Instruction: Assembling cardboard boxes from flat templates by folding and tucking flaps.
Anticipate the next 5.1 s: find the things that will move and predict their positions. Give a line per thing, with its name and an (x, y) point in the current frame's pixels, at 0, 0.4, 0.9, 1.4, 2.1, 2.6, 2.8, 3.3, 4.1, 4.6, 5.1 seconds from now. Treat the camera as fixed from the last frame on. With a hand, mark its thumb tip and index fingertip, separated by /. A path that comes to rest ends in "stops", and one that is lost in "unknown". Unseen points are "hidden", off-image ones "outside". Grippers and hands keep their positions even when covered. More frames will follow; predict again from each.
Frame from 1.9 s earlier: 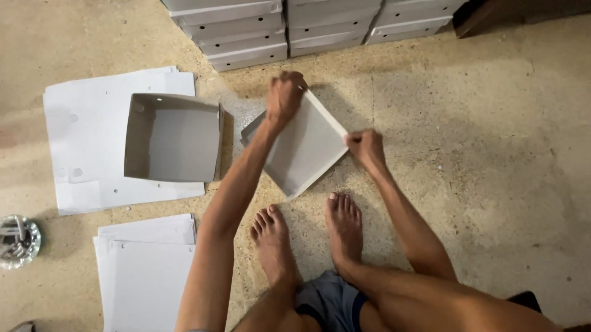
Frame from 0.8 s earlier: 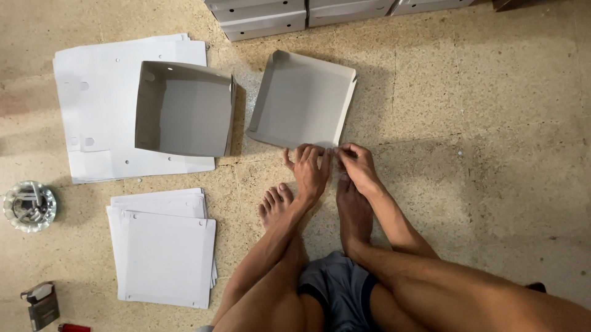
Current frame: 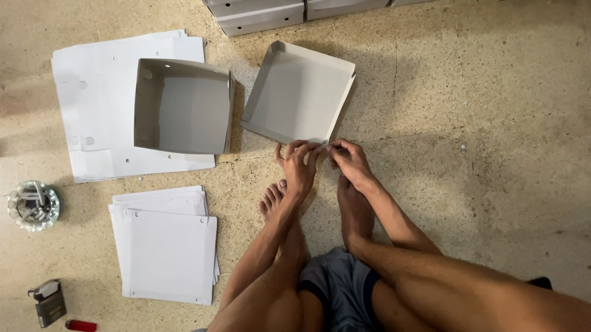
shallow cardboard box lid: (298, 95) (298, 95) (298, 97) (297, 99) (296, 99) (293, 99) (294, 100) (296, 129) (295, 134) stops
left hand: (320, 147)/(318, 145) (320, 148)/(319, 148) (319, 150)/(318, 151) (322, 150)/(320, 152) (321, 153)/(321, 151) (323, 154)/(321, 147) (322, 150)/(320, 150) (331, 173)/(328, 177) (330, 173)/(329, 179) (339, 137)/(328, 140) (341, 99)/(334, 100)
right hand: (325, 148)/(325, 150) (324, 148)/(323, 150) (325, 150)/(325, 153) (326, 151)/(324, 152) (324, 149)/(322, 149) (327, 151)/(326, 152) (329, 150)/(325, 150) (334, 143)/(339, 149) (340, 121)/(343, 123) (354, 105)/(350, 110) (345, 105)/(344, 107)

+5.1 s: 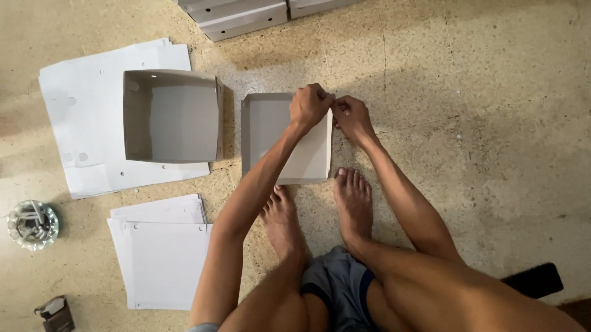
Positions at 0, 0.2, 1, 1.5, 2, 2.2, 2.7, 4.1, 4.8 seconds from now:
shallow cardboard box lid: (286, 138) (287, 139) (284, 143) (285, 142) (291, 126) (296, 123) (296, 124) (298, 123) (303, 130)
left hand: (331, 99)/(323, 100) (324, 104)/(324, 103) (325, 115)/(327, 111) (329, 116)/(329, 109) (349, 128)/(346, 131) (353, 144)/(350, 143) (294, 183)/(281, 170) (284, 178)/(280, 180) (248, 110)/(249, 109)
right hand: (334, 105)/(333, 107) (335, 105)/(333, 109) (332, 110)/(331, 113) (334, 113)/(331, 124) (354, 135)/(346, 120) (358, 145)/(351, 133) (350, 149)/(347, 146) (348, 154)/(348, 154) (356, 156)/(356, 158)

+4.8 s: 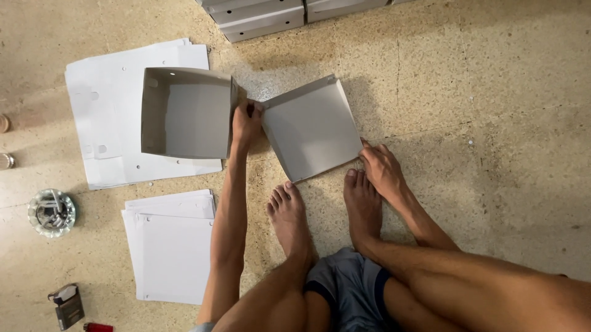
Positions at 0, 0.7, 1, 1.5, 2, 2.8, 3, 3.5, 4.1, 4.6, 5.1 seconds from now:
shallow cardboard box lid: (311, 129) (312, 131) (312, 131) (311, 132) (309, 133) (309, 132) (308, 132) (307, 132) (309, 133) (327, 129) (336, 129)
deep open cardboard box: (188, 113) (189, 113) (188, 113) (185, 113) (184, 114) (179, 110) stops
left hand: (259, 108)/(259, 108) (259, 112)/(262, 105) (262, 113)/(260, 109) (260, 116)/(258, 114) (260, 115)/(260, 110) (259, 110)/(258, 113) (259, 111)/(258, 111) (255, 114)/(254, 110) (258, 114)/(257, 113) (282, 104)/(280, 102) (289, 105)/(287, 99)
right hand: (363, 156)/(363, 158) (364, 158)/(363, 159) (364, 157)/(363, 158) (363, 158)/(362, 158) (362, 158)/(362, 158) (362, 160)/(361, 159) (361, 160)/(361, 159) (361, 160)/(360, 160) (362, 159)/(360, 159) (314, 116)/(311, 104) (291, 99)/(297, 100)

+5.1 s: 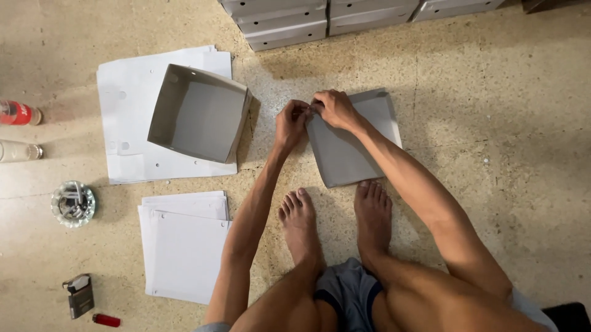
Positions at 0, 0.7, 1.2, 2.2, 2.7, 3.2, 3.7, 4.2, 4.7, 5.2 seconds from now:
shallow cardboard box lid: (354, 138) (338, 117) (323, 140) (317, 146) (313, 144) (312, 145) (311, 145) (318, 144) stops
left hand: (309, 112)/(307, 106) (344, 62)/(348, 62) (362, 99)/(363, 102) (352, 115)/(352, 112) (351, 116)/(352, 113) (349, 118)/(351, 116) (351, 118)/(352, 114) (299, 123)/(298, 107) (282, 116)/(284, 95) (280, 113)/(289, 111)
right hand: (311, 106)/(316, 108) (355, 64)/(354, 63) (366, 105)/(365, 109) (359, 111)/(358, 114) (354, 113)/(353, 113) (357, 113)/(351, 124) (350, 110)/(354, 129) (353, 106)/(355, 106) (352, 101)/(345, 94) (353, 103)/(344, 101)

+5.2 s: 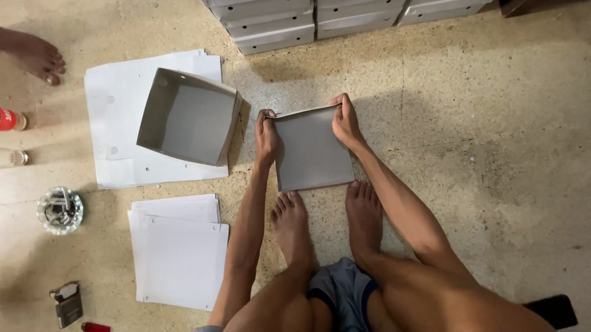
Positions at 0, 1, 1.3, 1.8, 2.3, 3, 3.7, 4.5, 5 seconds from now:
shallow cardboard box lid: (312, 148) (310, 148) (310, 148) (310, 149) (309, 149) (310, 150) (310, 149) (307, 136) (313, 134)
left hand: (269, 118)/(278, 115) (269, 119)/(275, 119) (269, 119)/(275, 119) (270, 120)/(275, 120) (270, 121)/(275, 120) (270, 122)/(274, 122) (269, 122)/(273, 122) (270, 115)/(263, 99) (346, 175)/(339, 169)
right hand: (341, 107)/(333, 105) (340, 113)/(333, 109) (341, 113)/(333, 110) (341, 113)/(333, 110) (341, 115)/(333, 112) (341, 116)/(333, 113) (341, 114)/(333, 112) (345, 102)/(350, 85) (354, 170)/(355, 168)

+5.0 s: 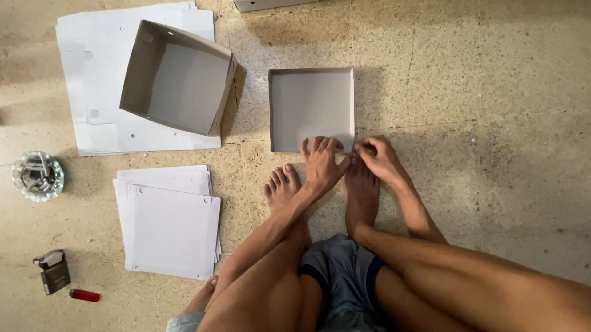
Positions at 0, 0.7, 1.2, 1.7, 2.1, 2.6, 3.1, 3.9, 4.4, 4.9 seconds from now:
shallow cardboard box lid: (312, 110) (312, 111) (302, 108) (297, 106) (296, 106) (294, 108) (293, 109) (292, 115) stops
left hand: (346, 155)/(339, 149) (342, 154)/(342, 153) (340, 148)/(337, 145) (331, 148)/(330, 146) (332, 150)/(331, 148) (329, 149)/(329, 147) (331, 150)/(333, 146) (332, 153)/(333, 150) (330, 152)/(332, 149) (290, 145)/(279, 130)
right hand: (354, 149)/(355, 147) (356, 147)/(359, 150) (345, 146)/(342, 148) (339, 140)/(337, 147) (337, 140)/(336, 146) (335, 144)/(335, 148) (334, 144)/(334, 148) (336, 151)/(339, 151) (333, 149)/(338, 155) (331, 146)/(337, 155)

